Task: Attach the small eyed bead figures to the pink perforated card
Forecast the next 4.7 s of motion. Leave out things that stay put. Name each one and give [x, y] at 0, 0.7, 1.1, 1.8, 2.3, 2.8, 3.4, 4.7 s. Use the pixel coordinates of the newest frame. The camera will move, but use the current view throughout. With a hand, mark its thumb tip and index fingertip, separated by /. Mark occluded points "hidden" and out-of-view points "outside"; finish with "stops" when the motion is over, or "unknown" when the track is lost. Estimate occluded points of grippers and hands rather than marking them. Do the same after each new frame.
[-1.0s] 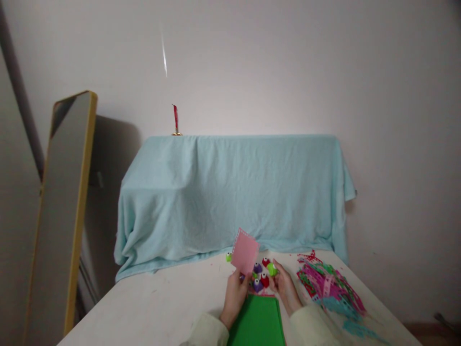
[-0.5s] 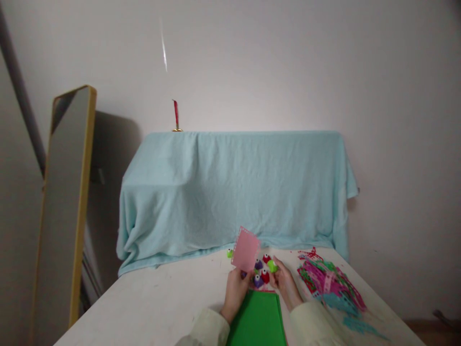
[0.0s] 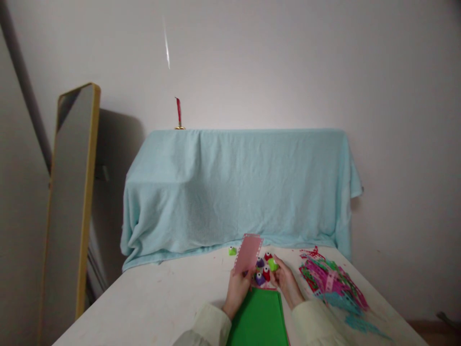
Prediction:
green eyed bead figure: [273, 263] [265, 268] [264, 269] [262, 271] stops
right hand: [274, 255]/[273, 273] [266, 263]/[265, 271] [264, 266]/[263, 273] [263, 268]/[262, 275] stops

